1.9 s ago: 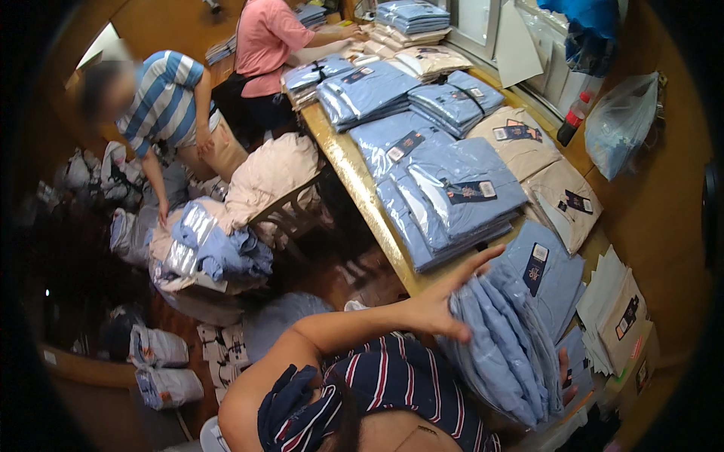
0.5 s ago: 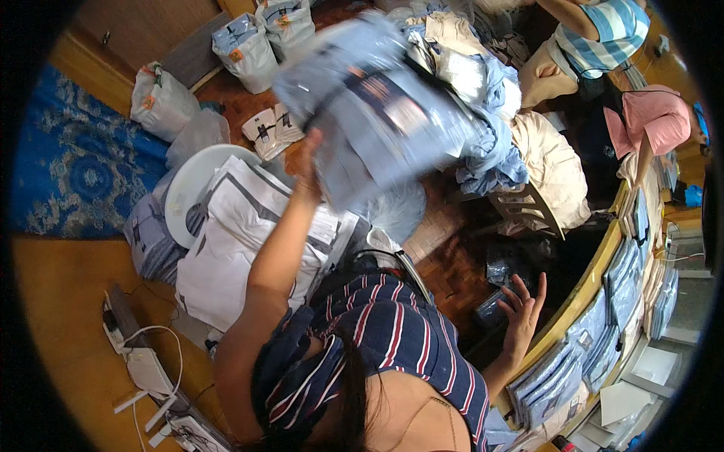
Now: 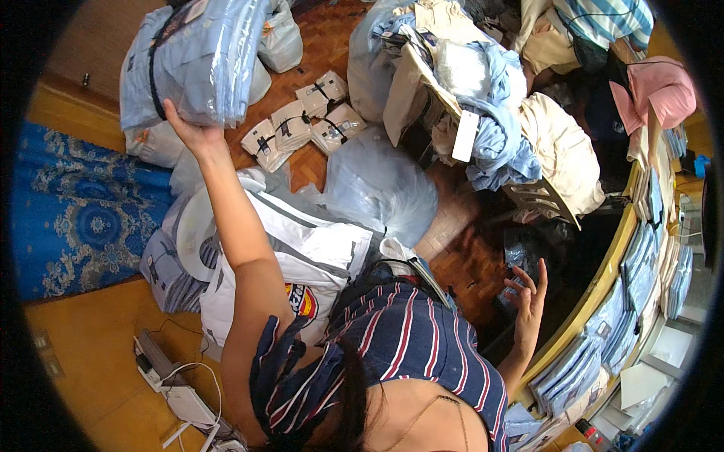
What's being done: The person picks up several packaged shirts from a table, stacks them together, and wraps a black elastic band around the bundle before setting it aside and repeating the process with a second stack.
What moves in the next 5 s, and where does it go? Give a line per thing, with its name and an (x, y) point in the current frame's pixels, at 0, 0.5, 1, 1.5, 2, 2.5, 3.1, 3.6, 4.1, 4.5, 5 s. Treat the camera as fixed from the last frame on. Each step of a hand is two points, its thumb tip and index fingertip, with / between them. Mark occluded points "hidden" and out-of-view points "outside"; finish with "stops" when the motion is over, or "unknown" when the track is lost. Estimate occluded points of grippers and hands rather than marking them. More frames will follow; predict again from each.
tied bundle of packaged blue shirts: (192, 62) (268, 142) hidden hidden hidden hidden hidden hidden hidden hidden hidden
packaged light blue shirt: (502, 434) (502, 434) (502, 434) (502, 434) (495, 436) (486, 437) (538, 441) stops
stack of packaged blue shirts: (621, 341) (621, 341) (621, 341) (621, 341) (621, 341) (621, 341) (621, 341) (620, 341) (615, 342) (624, 350) (590, 440)
black elastic band: (624, 344) (624, 344) (624, 344) (624, 344) (624, 344) (624, 344) (624, 344) (624, 344) (624, 344) (634, 355) (612, 438)
left hand: (167, 99)/(182, 83) (265, 158)/(269, 157) (413, 229)/(418, 223) (493, 307)/(491, 302) (510, 421)/(524, 410) (500, 416)/(515, 410) (578, 376)/(584, 378) (611, 309)/(613, 317) (612, 288)/(614, 292) (614, 296)/(614, 302) (621, 374)/(617, 375)
right hand: (529, 286)/(543, 261) (468, 302)/(483, 286) (426, 358)/(431, 357) (434, 436)/(437, 429) (478, 451)/outside (451, 451)/outside outside/(543, 451) (611, 365)/(598, 366) (611, 363)/(602, 359) (626, 368)/(619, 368) outside

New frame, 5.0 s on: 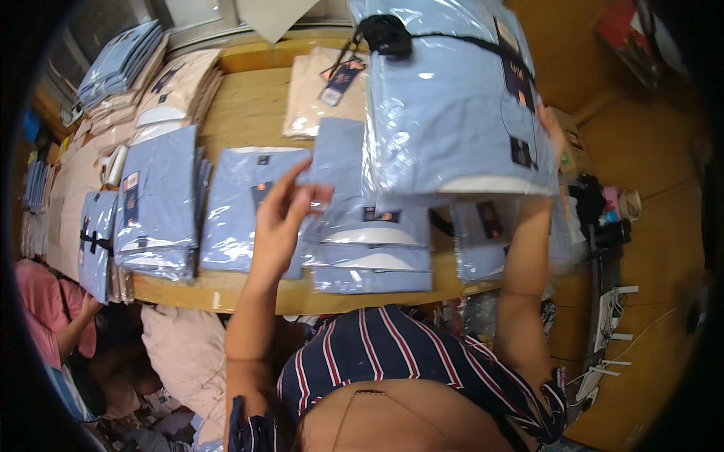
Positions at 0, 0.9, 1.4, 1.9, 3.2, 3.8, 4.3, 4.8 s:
stack of packaged blue shirts: (455, 102) (515, 228) (502, 234) (479, 242) (463, 247) (461, 248) (465, 243) (446, 242)
black elastic band: (436, 37) (513, 221) (496, 230) (449, 238) (435, 237) (390, 233) (390, 252) (390, 252)
pair of packaged blue shirts: hidden hidden hidden hidden hidden hidden (458, 240) (520, 238)
left hand: (309, 191)/(308, 163) (496, 205)/(498, 192) (474, 230)/(495, 200) (413, 220)/(427, 184) (417, 232)/(422, 217) (329, 216)/(327, 223) (439, 275)/(427, 260) (446, 271)/(436, 252)
right hand: (542, 108)/(519, 91) (542, 243)/(533, 231) (504, 239)/(504, 215) (471, 248)/(475, 239) (447, 245)/(454, 237) (542, 209)/(535, 206) (497, 255)/(509, 233) (561, 254)/(565, 226)

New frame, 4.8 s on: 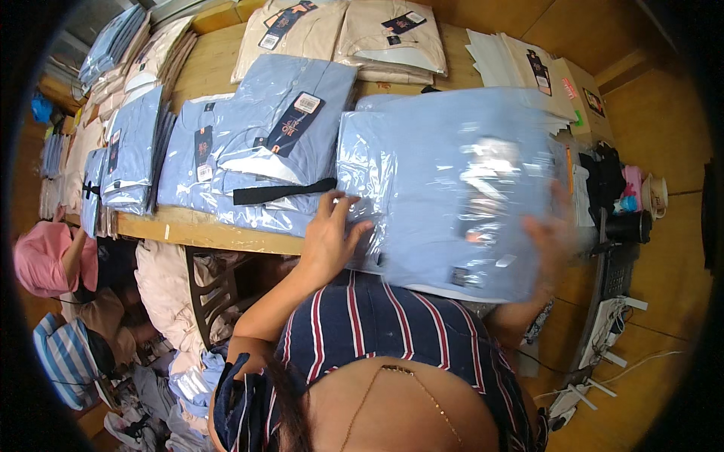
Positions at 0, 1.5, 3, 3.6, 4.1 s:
stack of packaged blue shirts: (371, 186) (398, 187) (399, 190) (399, 190) (416, 185)
pair of packaged blue shirts: (466, 192) (522, 295) (408, 186) hidden hidden
packaged light blue shirt: (132, 141) (132, 141) (198, 73) (461, 179) (430, 199)
left hand: (363, 222)/(351, 196) (377, 128)/(380, 100) (136, 75)/(138, 55) (462, 263)/(483, 232) (372, 211)/(350, 167)
right hand: (526, 226)/(544, 187) (537, 257)/(533, 230) (525, 91)/(460, 86) (535, 169)/(511, 156) (480, 176)/(497, 151)

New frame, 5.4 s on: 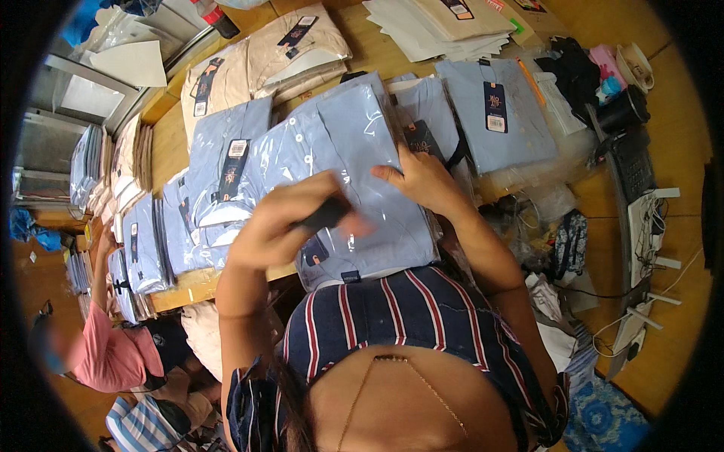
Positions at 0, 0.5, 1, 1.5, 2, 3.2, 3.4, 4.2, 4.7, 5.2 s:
stack of packaged blue shirts: (351, 181) (358, 181) (358, 181) (358, 181) (358, 181) (321, 181) (332, 180) (341, 182) (304, 181) (288, 198)
black elastic band: (326, 215) (431, 169) (366, 170) (369, 158) (386, 149) (297, 187) (296, 168) (331, 154) (300, 165) (237, 189)
left hand: (337, 224)/(346, 219) (414, 153)/(422, 126) (422, 178)/(422, 176) (394, 179)/(398, 171) (374, 183)/(380, 178) (238, 206)/(260, 220) (259, 152)/(252, 154) (346, 168)/(339, 168) (275, 183)/(276, 185) (276, 182)/(273, 174)
right hand: (377, 171)/(401, 159) (462, 170)/(460, 165) (427, 145)/(408, 129) (423, 213)/(418, 209) (421, 150)/(411, 145) (323, 194)/(345, 185) (315, 181)/(340, 175) (359, 174)/(372, 175) (321, 101)/(317, 123) (225, 209)/(229, 202)

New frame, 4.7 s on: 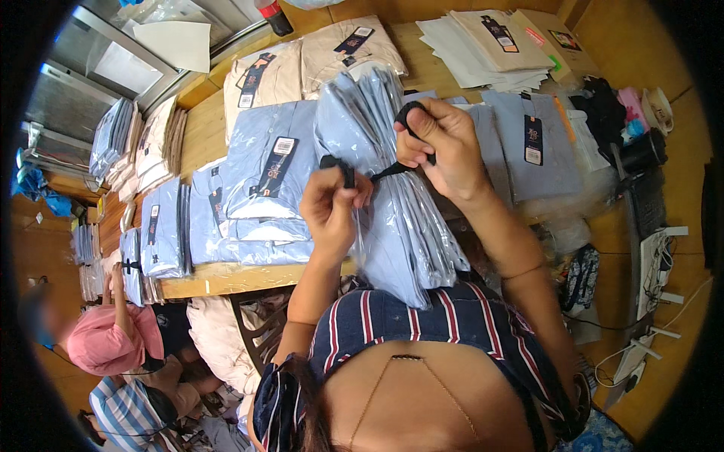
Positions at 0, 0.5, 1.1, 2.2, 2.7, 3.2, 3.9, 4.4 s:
stack of packaged blue shirts: (385, 186) (365, 201) (357, 201) (367, 202) (379, 195) (375, 200) (395, 192) (402, 191)
black elastic band: (387, 171) (319, 183) (338, 184) (357, 195) (367, 180) (363, 181) (409, 171) (422, 184)
left hand: (351, 184)/(349, 186) (345, 183)/(343, 175) (339, 189)/(337, 185) (349, 195)/(350, 192) (367, 187)/(361, 195) (358, 182)/(354, 189) (389, 193)/(387, 191) (347, 174)/(344, 173)
right hand: (415, 114)/(403, 133) (308, 201)/(311, 195) (366, 183)/(336, 178) (361, 165)/(347, 156) (374, 156)/(359, 151) (377, 162)/(364, 153) (440, 118)/(440, 111) (442, 172)/(451, 169)

